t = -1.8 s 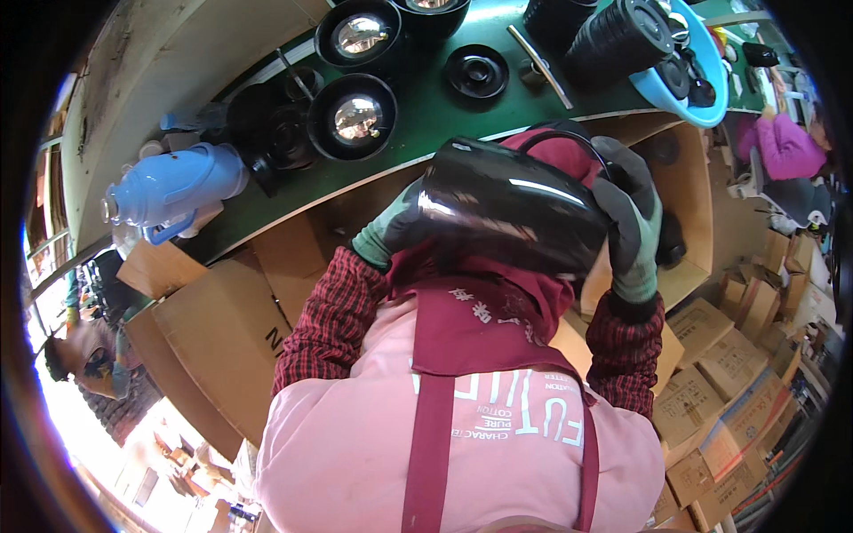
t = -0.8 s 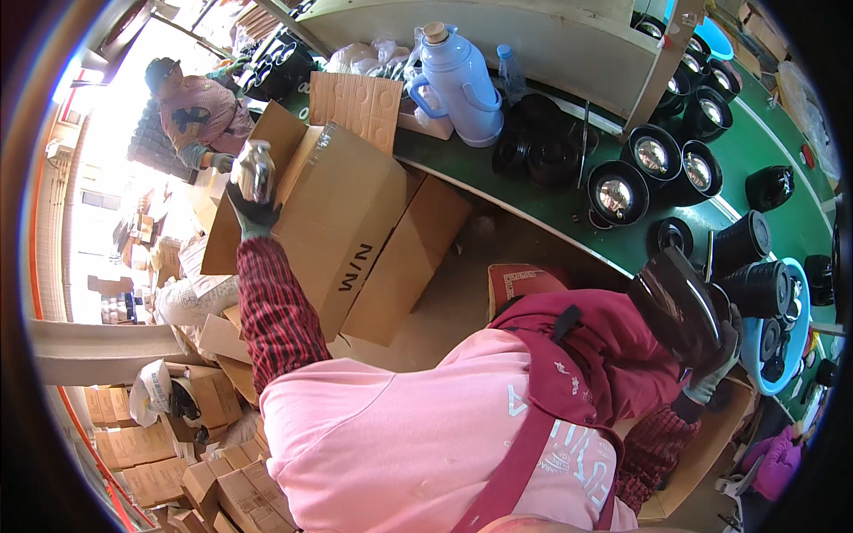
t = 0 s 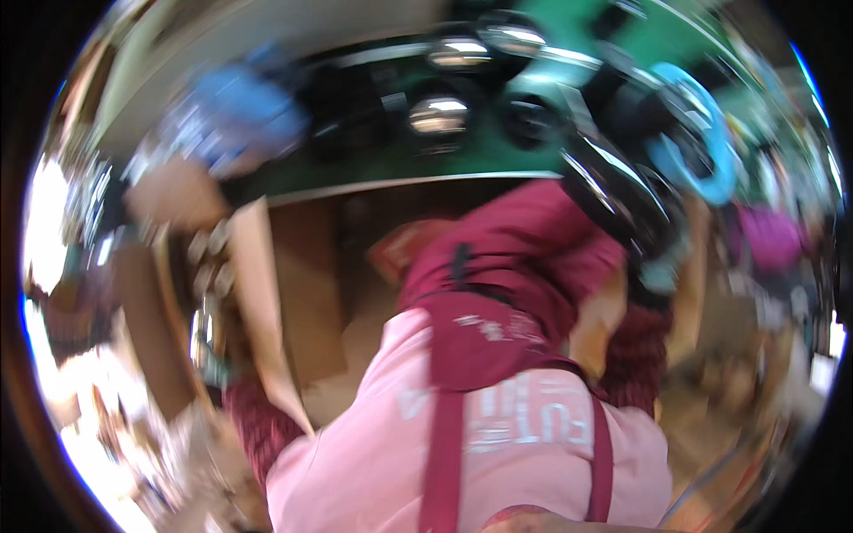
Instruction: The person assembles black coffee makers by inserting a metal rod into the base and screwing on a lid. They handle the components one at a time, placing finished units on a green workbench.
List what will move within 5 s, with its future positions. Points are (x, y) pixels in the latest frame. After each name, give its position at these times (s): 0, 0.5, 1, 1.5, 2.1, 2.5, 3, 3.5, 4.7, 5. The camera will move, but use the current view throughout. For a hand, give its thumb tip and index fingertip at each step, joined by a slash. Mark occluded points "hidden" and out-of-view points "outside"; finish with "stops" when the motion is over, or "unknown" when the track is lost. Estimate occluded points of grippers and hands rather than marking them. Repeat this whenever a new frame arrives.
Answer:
glossy black jug shell: (616, 193) (555, 129) (576, 143) stops
silver glass flask liner: (209, 340) hidden hidden hidden hidden hidden hidden hidden (233, 312) (233, 312)
red utility knife: hidden hidden hidden hidden hidden hidden hidden hidden (618, 194) (496, 144)
left hand: (193, 306)/(199, 291) (245, 221)/(232, 215) (505, 253)/(523, 240) (561, 294)/(578, 281) (535, 310)/(540, 302) (556, 321)/(565, 315) (526, 281)/(528, 278) (521, 282)/(529, 277) (605, 186)/(607, 169) (489, 172)/(469, 126)
right hand: (672, 229)/(683, 213) (600, 134)/(597, 138) (530, 298)/(539, 286) (549, 295)/(564, 291) (518, 335)/(521, 327) (506, 299)/(505, 294) (509, 295)/(506, 293) (515, 324)/(521, 317) (630, 240)/(629, 220) (518, 181)/(521, 153)

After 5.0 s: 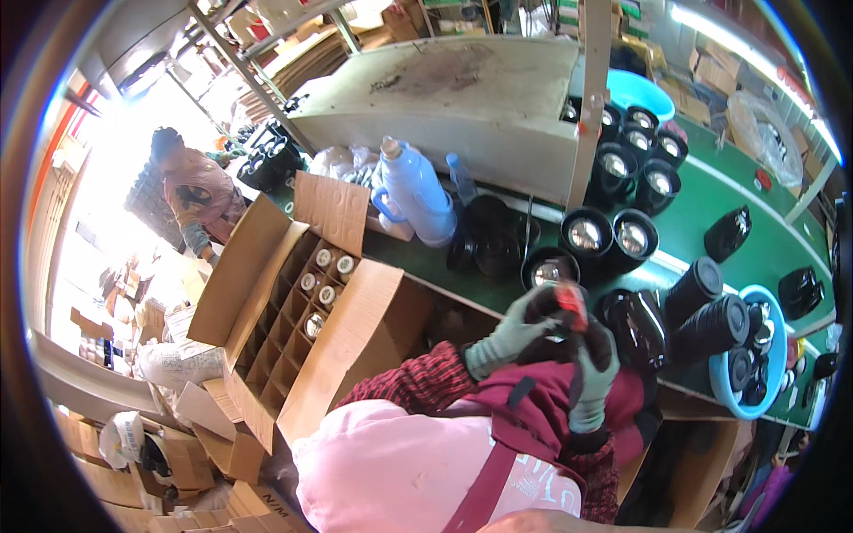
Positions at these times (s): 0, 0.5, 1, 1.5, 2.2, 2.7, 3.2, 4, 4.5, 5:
glossy black jug shell: (634, 328) (634, 328) (634, 328) (634, 328) (634, 328) (634, 328) (648, 343) (311, 218) (327, 253) (343, 260)
red utility knife: (572, 305) (420, 92) outside (300, 19) hidden hidden hidden hidden hidden hidden
left hand: (558, 321)/(559, 286) (426, 130)/(407, 104) outside (299, 29)/(300, 30) (276, 118)/(274, 117) (264, 112)/(261, 108) (518, 277)/(546, 261) (317, 264)/(302, 255) (377, 223)/(342, 213) (663, 198)/(672, 173)
right hand: (577, 338)/(588, 319) (626, 358)/(627, 344) (688, 351)/(690, 339) (683, 337)/(688, 328) (670, 329)/(674, 317) (683, 376)/(687, 361) (659, 362)/(678, 375) (594, 365)/(597, 343) (608, 417)/(636, 413) (675, 442)/(685, 437)

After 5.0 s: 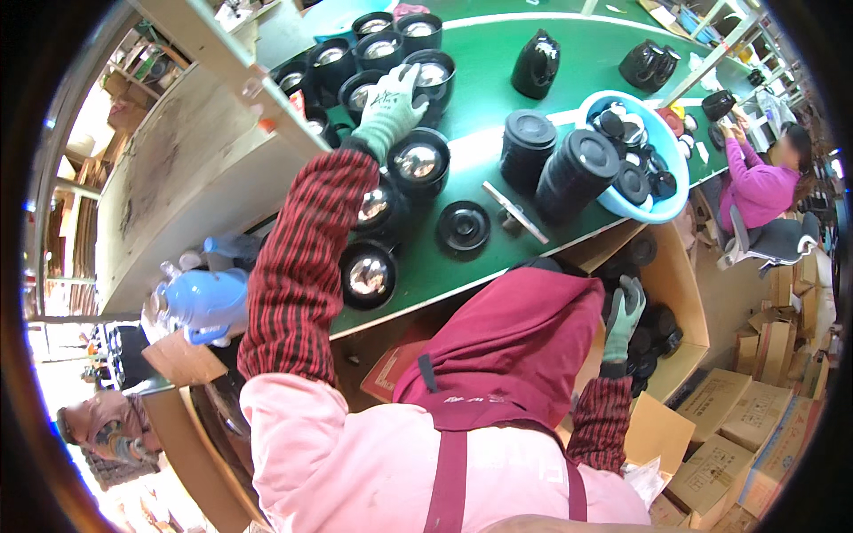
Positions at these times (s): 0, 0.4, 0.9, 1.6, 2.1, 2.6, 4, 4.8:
glossy black jug with silver liner: (428, 83) (456, 82) (516, 226) (490, 335) (419, 316) (454, 297) (490, 335) (486, 350)
round black base cap: (593, 153) (593, 153) (593, 153) (593, 153) (578, 158) (565, 303) (593, 365) (555, 369)
left hand: (424, 101)/(417, 69) (447, 90)/(450, 86) (438, 250)/(464, 236) (452, 342)/(458, 294) (424, 332)/(430, 297) (433, 328)/(448, 298) (471, 339)/(480, 299) (471, 349)/(503, 321)
right hand: (617, 293)/(623, 281) (615, 316)/(614, 307) (579, 280)/(568, 232) (570, 319)/(560, 322) (547, 169)/(572, 128) (533, 350)/(578, 273) (603, 366)/(597, 317) (556, 341)/(545, 314)

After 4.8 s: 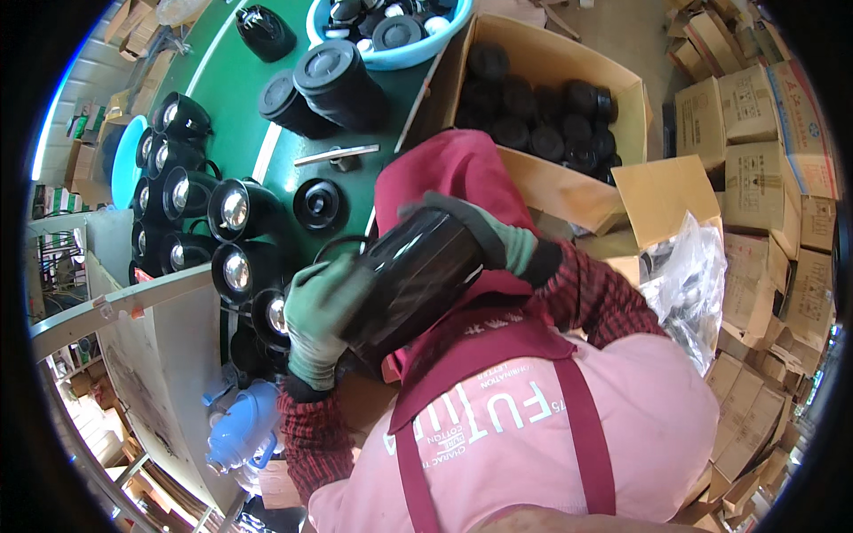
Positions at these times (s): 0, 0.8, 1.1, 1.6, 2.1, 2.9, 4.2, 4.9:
glossy black jug with silver liner: (413, 277) (388, 275) (403, 279) (419, 272) (454, 261) (450, 235) (433, 237) (430, 245)
round black base cap: (469, 237) (457, 230) (475, 237) hidden hidden (451, 211) (430, 230) (425, 240)
metal T-handle wrench: (339, 156) (339, 156) (339, 156) (339, 156) (339, 156) (339, 156) (418, 189) (410, 223)
left hand: (371, 304)/(359, 264) (364, 303)/(341, 267) (370, 292)/(358, 250) (379, 283)/(368, 227) (465, 315)/(430, 279) (458, 254)/(421, 203) (406, 205)/(411, 194) (404, 234)/(395, 216)
right hand: (438, 219)/(412, 206) (437, 205)/(408, 183) (464, 195)/(426, 205) (459, 239)/(435, 219) (476, 245)/(447, 211) (388, 153)/(380, 140) (442, 176)/(413, 174) (392, 214)/(387, 198)

